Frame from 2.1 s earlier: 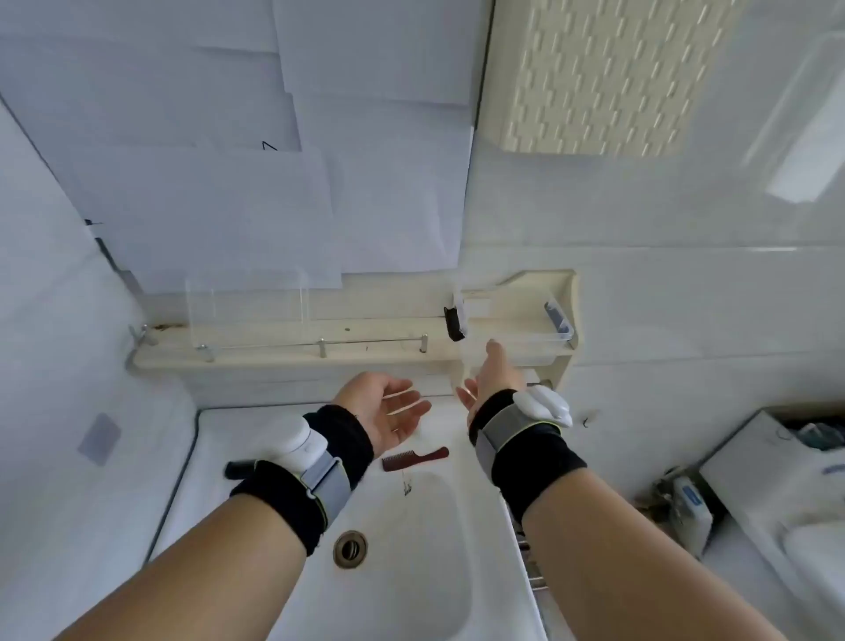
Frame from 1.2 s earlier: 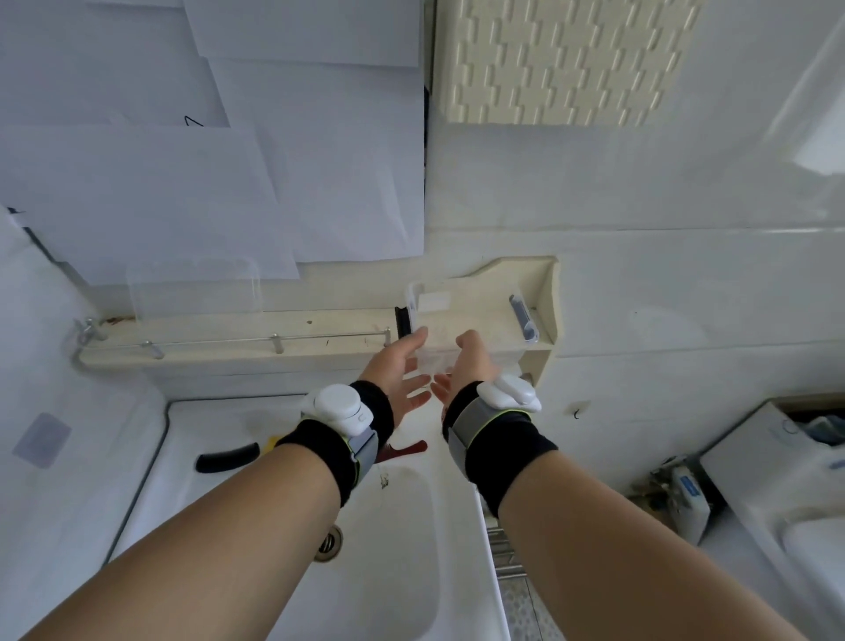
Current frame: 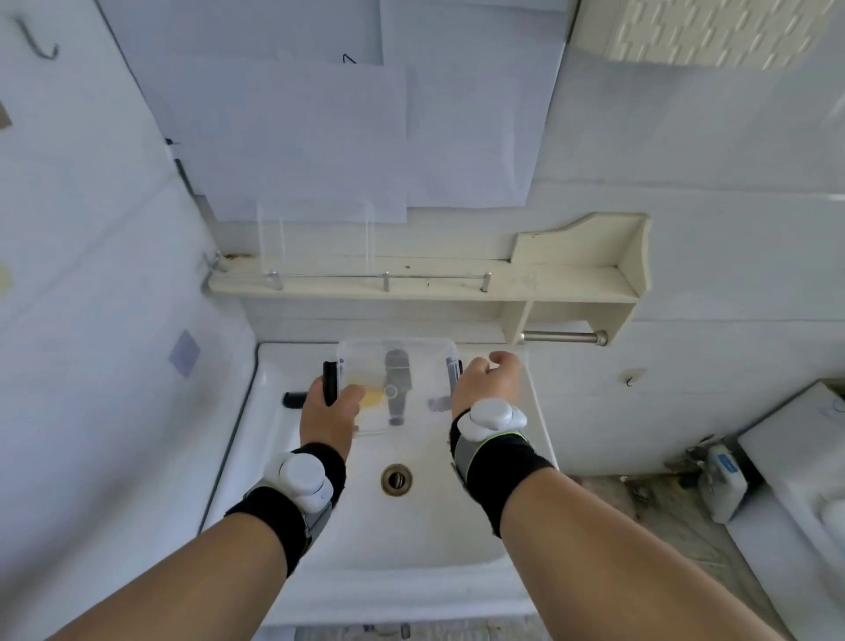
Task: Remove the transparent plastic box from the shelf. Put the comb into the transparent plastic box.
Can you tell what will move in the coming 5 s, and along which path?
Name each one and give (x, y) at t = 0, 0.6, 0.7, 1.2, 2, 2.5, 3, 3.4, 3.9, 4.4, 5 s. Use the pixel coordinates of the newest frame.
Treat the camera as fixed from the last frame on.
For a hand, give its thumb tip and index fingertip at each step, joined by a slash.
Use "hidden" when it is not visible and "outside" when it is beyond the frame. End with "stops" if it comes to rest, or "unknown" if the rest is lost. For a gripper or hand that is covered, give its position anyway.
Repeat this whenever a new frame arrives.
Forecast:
transparent plastic box with black latches: (395, 386) (387, 417) (393, 422) (423, 424) (437, 445) (437, 454) (440, 454) (439, 458) (437, 459) (426, 464) (394, 467)
dark red comb with handle: (456, 402) (456, 402) (456, 402) (456, 402) (456, 402) (459, 403) (460, 408) (460, 408) (447, 414) (425, 486) (386, 506)
left hand: (361, 390)/(354, 389) (355, 424)/(349, 423) (364, 426)/(357, 426) (399, 433)/(392, 438) (410, 450)/(400, 460) (411, 458)/(404, 468) (413, 462)/(408, 464) (413, 466)/(407, 469) (416, 460)/(404, 476) (398, 481)/(391, 476) (367, 490)/(356, 492)
right hand: (495, 363)/(495, 358) (447, 397)/(429, 390) (444, 396)/(425, 394) (461, 393)/(446, 399) (477, 394)/(468, 403) (471, 408)/(470, 395) (473, 400)/(473, 397) (474, 403)/(472, 401) (461, 410)/(454, 410) (445, 472)/(431, 475) (405, 484)/(390, 477)

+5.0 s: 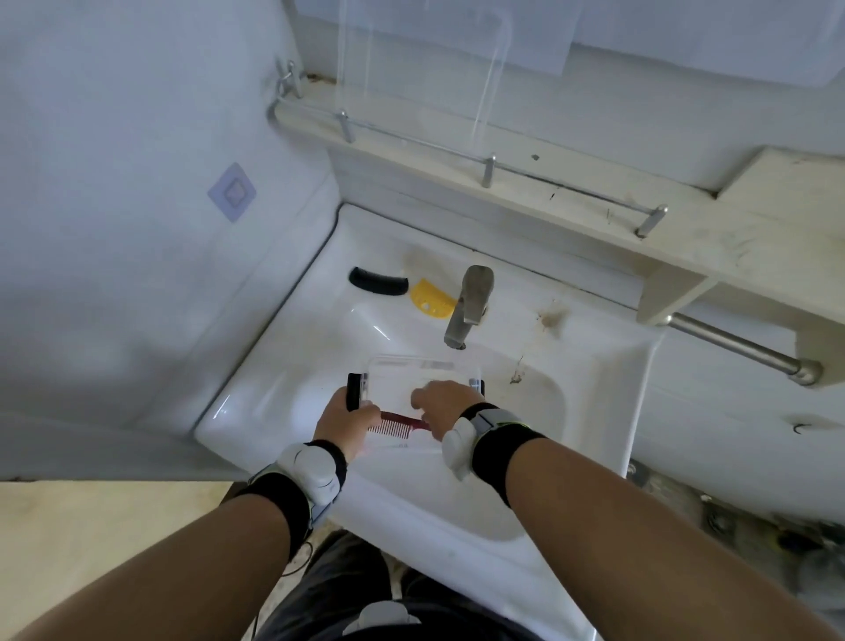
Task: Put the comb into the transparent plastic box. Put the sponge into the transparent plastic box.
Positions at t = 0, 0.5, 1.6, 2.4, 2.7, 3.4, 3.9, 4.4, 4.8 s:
transparent plastic box with black latches: (417, 403) (379, 390) (339, 354) (341, 357) (342, 354) (359, 353) (354, 352) (346, 349) (337, 353)
dark red comb with handle: (409, 423) (375, 413) (336, 373) (337, 378) (338, 375) (347, 379) (338, 377) stops
flat yellow comb-like sponge: (432, 299) (432, 299) (419, 289) (402, 285) (395, 284) (341, 355) (331, 349) (330, 350) (319, 354)
left hand: (377, 415)/(369, 409) (342, 405)/(332, 399) (305, 367)/(297, 366) (305, 368)/(299, 368) (307, 365)/(302, 365) (321, 365)/(312, 361) (315, 365)/(310, 362) (310, 361)/(306, 358) (299, 364)/(297, 361)
right hand: (429, 419)/(419, 403) (381, 356)/(398, 362) (422, 300)/(431, 290) (417, 292)/(414, 299) (413, 293)/(413, 284) (358, 345)/(352, 342) (351, 338)/(353, 345) (353, 307)/(359, 320) (385, 274)/(389, 271)

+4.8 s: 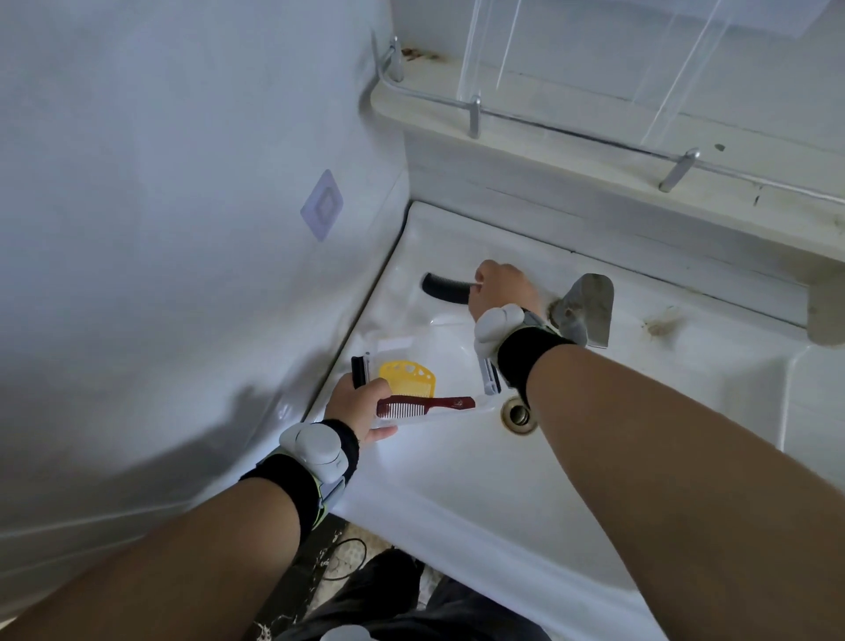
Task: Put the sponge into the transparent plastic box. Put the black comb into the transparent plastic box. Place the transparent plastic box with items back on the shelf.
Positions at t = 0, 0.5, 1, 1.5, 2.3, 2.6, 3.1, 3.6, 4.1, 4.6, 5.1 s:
transparent plastic box with black latches: (426, 378) (418, 382) (417, 385) (418, 383) (497, 399) (526, 427) (597, 470) (633, 479) (638, 437) (666, 365) (596, 281)
transparent plastic lid: (591, 48) (591, 48) (591, 48) (591, 48) (591, 48) (591, 48) (591, 48) (591, 48) (591, 48) (591, 48) (616, 39)
dark red comb with handle: (426, 403) (415, 408) (415, 412) (415, 411) (492, 430) (517, 459) (577, 509) (612, 520) (612, 479) (624, 414) (559, 332)
flat yellow comb-like sponge: (407, 379) (396, 383) (396, 386) (397, 384) (475, 395) (501, 422) (574, 463) (609, 480) (614, 445) (641, 372) (558, 292)
curved black comb: (456, 289) (453, 290) (453, 293) (469, 286) (542, 357) (554, 407) (591, 430) (616, 441) (627, 415) (664, 343) (572, 255)
left hand: (387, 393)/(382, 388) (378, 398)/(374, 393) (375, 402)/(372, 395) (378, 397)/(375, 390) (452, 407)/(441, 396) (475, 434)/(464, 418) (541, 474)/(525, 452) (580, 488)/(561, 455) (579, 438)/(564, 423) (625, 366)/(599, 353) (537, 281)/(516, 283)
right hand: (478, 286)/(480, 281) (469, 319)/(471, 293) (473, 311)/(470, 290) (487, 307)/(485, 303) (570, 377)/(566, 372) (592, 417)/(588, 421) (640, 451)/(634, 457) (675, 455)/(671, 456) (711, 409)/(711, 404) outside/(835, 168) (668, 73)/(700, 52)

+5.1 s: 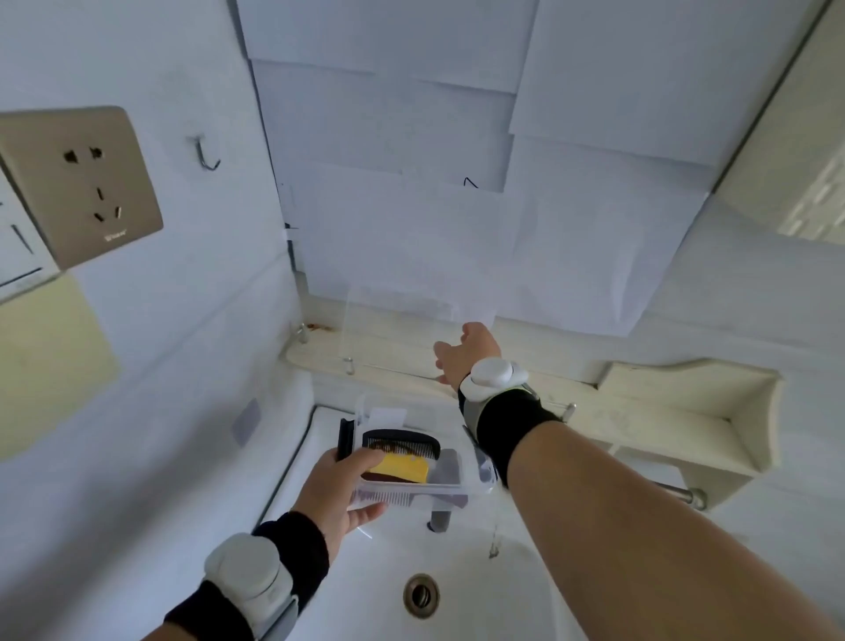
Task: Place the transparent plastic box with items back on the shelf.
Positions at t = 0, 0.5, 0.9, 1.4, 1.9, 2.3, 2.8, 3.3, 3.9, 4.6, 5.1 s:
transparent plastic box with black latches: (419, 456) (409, 447) (409, 454) (429, 448) (455, 432) (453, 425) (447, 395) (466, 389) (479, 395) (690, 424) (672, 414)
transparent plastic lid: (413, 333) (399, 333) (403, 361) (446, 413) (465, 411) (459, 407) (452, 379) (470, 373) (484, 380) (710, 410) (691, 400)
dark red comb with handle: (403, 492) (395, 480) (401, 486) (417, 477) (444, 469) (441, 465) (438, 437) (452, 433) (464, 438) (675, 461) (661, 450)
flat yellow comb-like sponge: (399, 465) (389, 455) (394, 459) (410, 450) (437, 435) (434, 428) (431, 400) (454, 399) (464, 402) (653, 424) (644, 418)
curved black comb: (401, 443) (391, 435) (399, 439) (422, 428) (453, 419) (458, 417) (460, 392) (482, 387) (492, 394) (682, 422) (669, 413)
left hand: (383, 460)/(377, 463) (372, 449)/(366, 456) (376, 449)/(371, 455) (383, 421)/(390, 424) (395, 391)/(422, 400) (416, 407)/(420, 413) (396, 379)/(414, 384) (435, 374)/(409, 336) (448, 377)/(426, 343) (669, 432)/(631, 410) (652, 421)/(614, 405)
right hand: (437, 348)/(457, 334) (450, 334)/(440, 332) (456, 373)/(456, 346) (516, 428)/(527, 383) (519, 422)/(535, 375) (513, 418)/(528, 392) (502, 385)/(499, 394) (536, 377)/(540, 362) (563, 391)/(558, 369) (741, 446)/(767, 446) (718, 427)/(756, 435)

